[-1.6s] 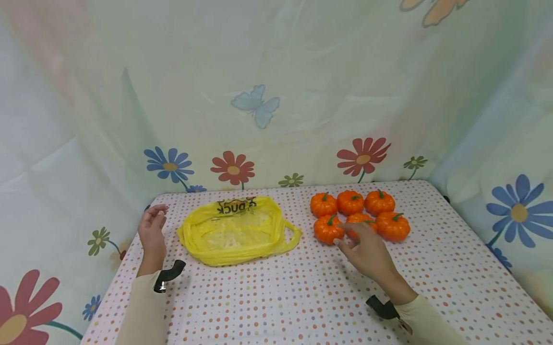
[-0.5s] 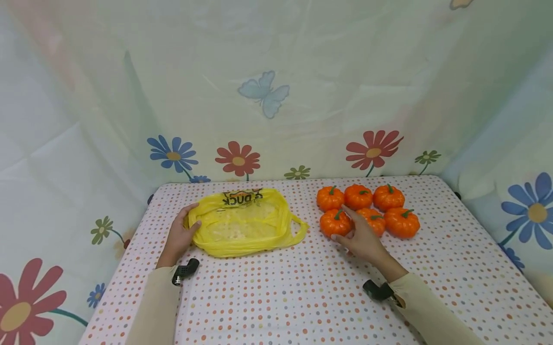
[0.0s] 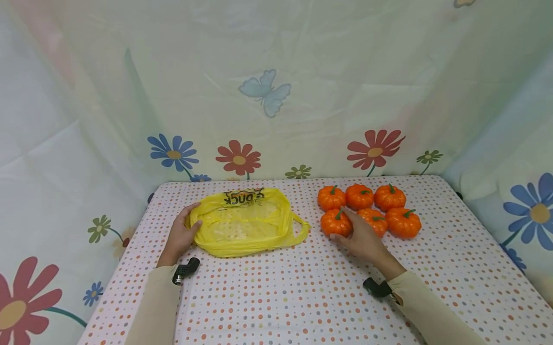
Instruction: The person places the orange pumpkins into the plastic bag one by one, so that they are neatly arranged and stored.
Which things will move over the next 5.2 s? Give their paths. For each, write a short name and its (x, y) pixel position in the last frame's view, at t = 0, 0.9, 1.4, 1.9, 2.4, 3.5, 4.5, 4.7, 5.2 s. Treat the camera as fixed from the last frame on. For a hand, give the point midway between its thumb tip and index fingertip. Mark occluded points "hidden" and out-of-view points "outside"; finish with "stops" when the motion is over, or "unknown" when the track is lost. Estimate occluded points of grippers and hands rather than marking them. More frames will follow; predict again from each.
small orange pumpkin: (336, 224) (285, 218) (239, 211) (223, 214) (221, 213) stops
right hand: (350, 222) (297, 217) (252, 210) (235, 212) (233, 211) (231, 209) (341, 194) stops

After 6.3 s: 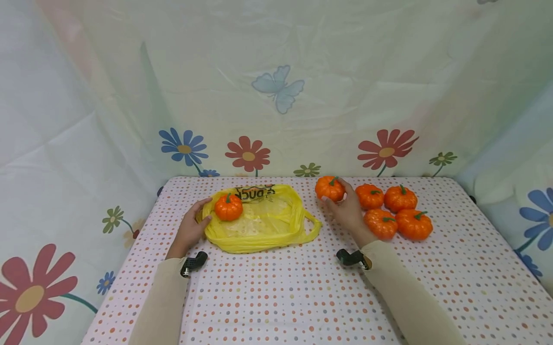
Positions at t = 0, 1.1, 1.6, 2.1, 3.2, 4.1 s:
small orange pumpkin: (329, 189) (254, 203) stops
right hand: (343, 188) (267, 201) (265, 204) (266, 202) (386, 227) (393, 220)

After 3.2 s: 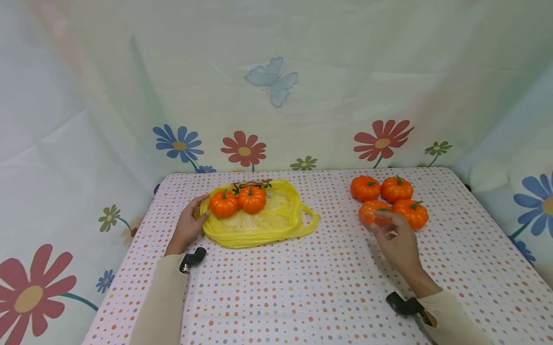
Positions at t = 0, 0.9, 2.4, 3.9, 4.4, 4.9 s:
small orange pumpkin: (374, 214) (376, 215) (277, 192) (280, 197) stops
right hand: (382, 218) (390, 211) (290, 190) (379, 191) (436, 205) (430, 207)

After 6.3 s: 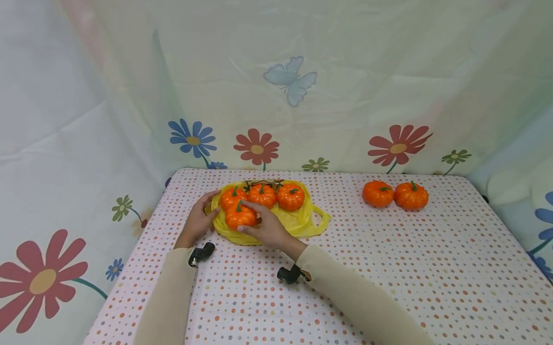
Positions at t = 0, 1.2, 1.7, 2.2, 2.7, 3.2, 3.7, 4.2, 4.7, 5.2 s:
small orange pumpkin: (378, 194) (378, 194) (378, 194) (378, 194) (379, 193) (378, 192) (352, 177) (279, 202) (266, 216) (265, 222)
right hand: (252, 215) (247, 223) (279, 214) (384, 185) (395, 190) (394, 189) (369, 176) (292, 203) (278, 215) (276, 220)

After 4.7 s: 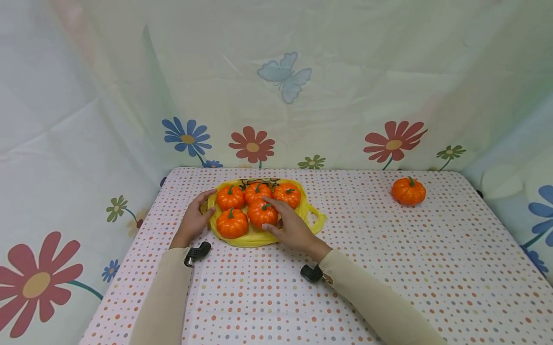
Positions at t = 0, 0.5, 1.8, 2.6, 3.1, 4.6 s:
small orange pumpkin: (409, 192) (409, 192) (409, 192) (409, 192) (409, 191) (292, 222)
right hand: (275, 213) (273, 218) (396, 199) (432, 187) (425, 185) (305, 220)

